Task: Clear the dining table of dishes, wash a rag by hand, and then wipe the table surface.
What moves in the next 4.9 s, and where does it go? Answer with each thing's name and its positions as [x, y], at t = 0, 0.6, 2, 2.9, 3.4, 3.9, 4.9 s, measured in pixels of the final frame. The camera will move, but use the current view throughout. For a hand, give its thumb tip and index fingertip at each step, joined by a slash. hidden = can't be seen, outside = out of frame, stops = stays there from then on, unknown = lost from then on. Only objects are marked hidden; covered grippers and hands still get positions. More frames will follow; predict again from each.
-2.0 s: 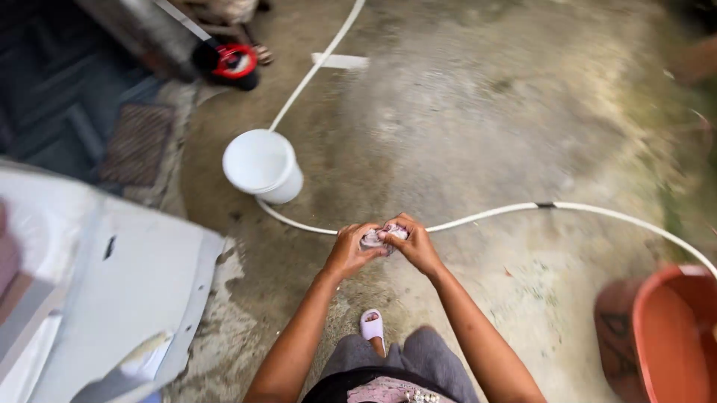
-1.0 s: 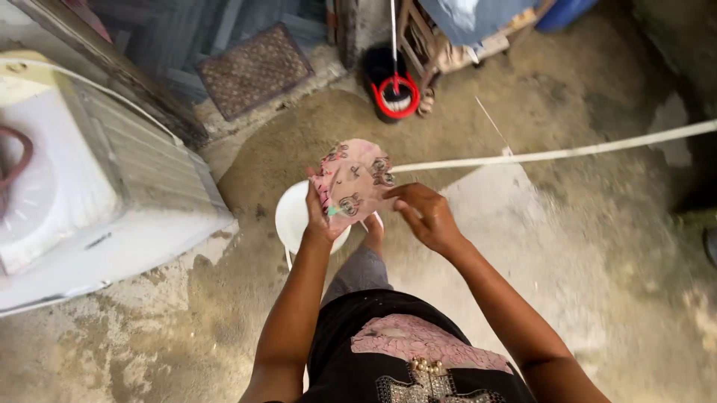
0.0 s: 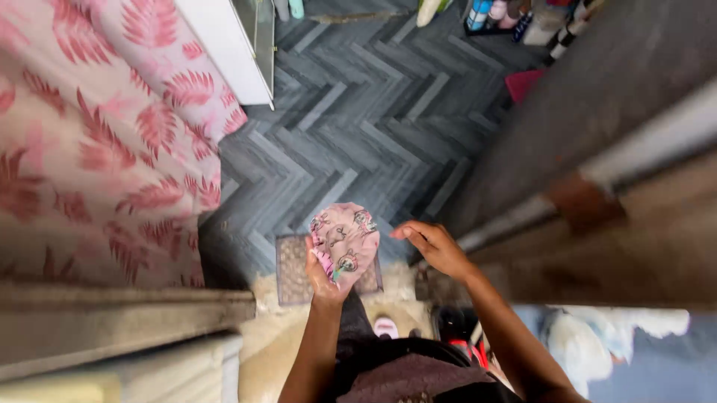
pink patterned rag: [344, 241] outside outside outside outside outside outside
left hand: [309, 231]/[340, 213] outside outside outside outside outside outside
right hand: [404, 229]/[394, 232] [388, 6]/[383, 21] outside outside outside outside outside

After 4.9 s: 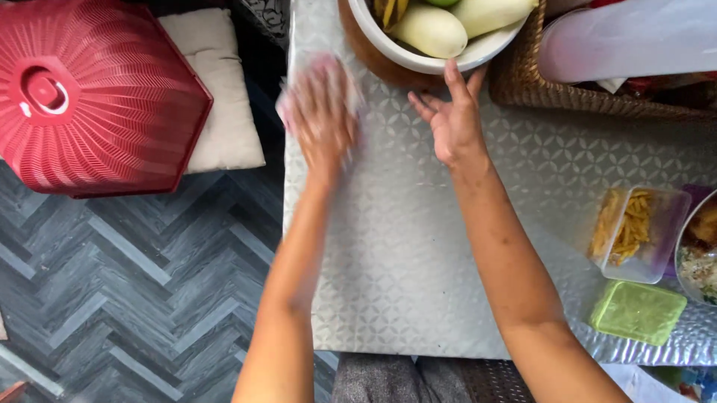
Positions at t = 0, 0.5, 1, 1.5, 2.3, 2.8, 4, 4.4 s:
pink patterned rag: [319, 98] [375, 100] [469, 186] [358, 192] [496, 257] [487, 263] [606, 325] [597, 312]
yellow-green plastic lid: [637, 311] [637, 311] [637, 311] [637, 311] [654, 316] [648, 315] [608, 220] [469, 213]
left hand: [349, 110]/[335, 69] [410, 96]/[382, 70] [481, 210]/[495, 179] [390, 185]/[385, 167] [478, 257]/[473, 242] [481, 266]/[501, 259] [598, 232]/[597, 201] [619, 341]/[632, 312]
right hand: [453, 66]/[480, 52] [447, 83]/[476, 50] [536, 184]/[524, 171] [572, 283]/[556, 276] [649, 324]/[668, 322] [664, 332]/[672, 330] [649, 316]/[653, 302] [653, 336]/[652, 325]

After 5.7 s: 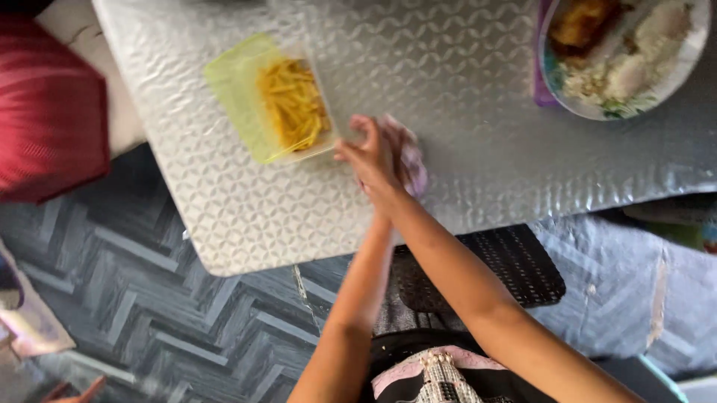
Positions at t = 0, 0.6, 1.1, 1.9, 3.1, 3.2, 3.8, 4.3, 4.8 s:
pink patterned rag: [403, 157] [467, 138] [476, 181] [476, 181] [466, 33] outside [444, 42] [521, 101] [572, 39]
clear container of fries: [295, 105] [281, 112] stops
plate of fried eggs and rolls: [623, 47] [623, 47] [607, 32] [385, 67] [391, 66] stops
purple plastic container: [543, 73] [543, 73] [511, 10] [319, 126] hidden hidden hidden hidden hidden
green plastic container: hidden hidden [676, 75] [457, 102] [464, 62] stops
left hand: [378, 155]/[383, 144] [492, 143]/[510, 112] [506, 76]/[485, 49] [233, 131]/[201, 120] [494, 24]/outside outside outside [568, 73]/[558, 35] outside
right hand: [339, 143]/[352, 121] [708, 89]/[689, 77] [677, 31]/[657, 16] [478, 54]/[460, 42] [687, 122]/[671, 115] outside/[698, 85] outside outside outside

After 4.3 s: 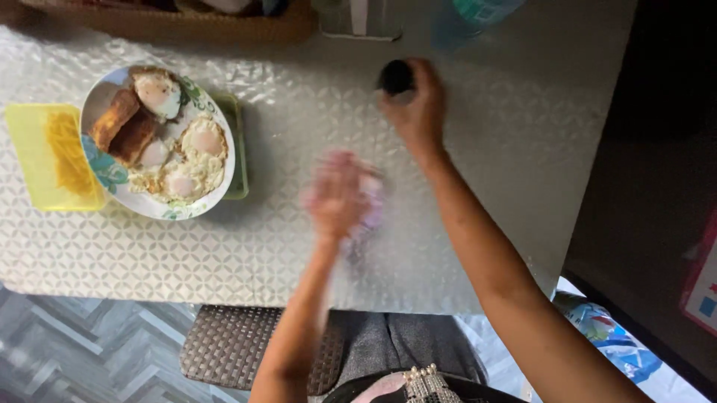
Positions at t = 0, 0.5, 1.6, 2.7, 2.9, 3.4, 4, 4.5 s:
pink patterned rag: [347, 196] [384, 158] [566, 61] [454, 219] [372, 224] [377, 256] [294, 212] [396, 190]
small black bottle: [397, 78] [354, 88] stops
left hand: [369, 188]/[358, 155] [421, 131]/[401, 97] [613, 164]/[609, 155] [457, 239]/[476, 220] [410, 251]/[413, 228] [398, 269]/[400, 251] [306, 203]/[289, 186] [422, 196]/[428, 183]
right hand: [382, 88]/[400, 65] [376, 92]/[407, 49] [598, 231]/[590, 223] [565, 350]/[555, 333] [552, 358]/[541, 341] [494, 332]/[480, 319] [604, 332]/[586, 315] [646, 310]/[622, 290]

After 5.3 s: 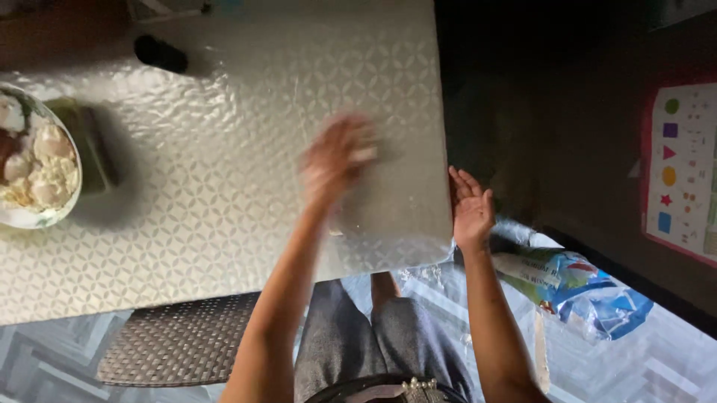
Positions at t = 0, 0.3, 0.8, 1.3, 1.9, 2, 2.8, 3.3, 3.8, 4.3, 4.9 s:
pink patterned rag: [345, 149] [228, 108] [430, 105] [238, 238] [411, 204] [369, 224] [271, 244] [255, 246] [154, 243] outside outside
left hand: [358, 152]/[357, 124] [234, 87]/[230, 71] [366, 41]/[371, 26] [232, 217]/[220, 205] [427, 204]/[423, 178] [372, 213]/[368, 191] [276, 232]/[260, 218] [264, 236]/[250, 218] [169, 243]/[147, 225] [8, 283]/outside outside
right hand: [491, 189]/[461, 170] [483, 194]/[457, 173] [484, 184]/[456, 164] [499, 185]/[461, 165] [506, 177]/[463, 162] [514, 180]/[467, 167] [501, 199]/[463, 188] [412, 217]/[405, 191] [214, 280]/[202, 259] [206, 255]/[205, 242] outside

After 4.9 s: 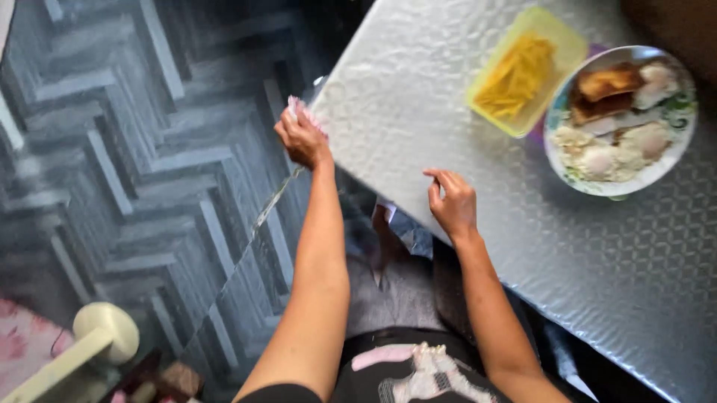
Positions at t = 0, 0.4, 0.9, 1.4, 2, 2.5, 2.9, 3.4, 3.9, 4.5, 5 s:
pink patterned rag: [303, 116] [266, 89] [372, 62] outside outside outside [377, 133] [382, 295] [403, 328] outside outside
red hexagonal food cover: hidden hidden outside outside outside outside outside [593, 118] [607, 176] outside hidden
left hand: [298, 105]/[290, 108] [232, 68]/[261, 69] [356, 36]/[372, 40] outside outside outside outside [576, 124]/[564, 113] [609, 143]/[609, 127] outside outside
right hand: [438, 181]/[429, 171] [394, 146]/[382, 139] [413, 68]/[373, 40] outside outside outside [372, 129]/[384, 119] [386, 300]/[398, 284] [402, 330]/[410, 318] outside outside

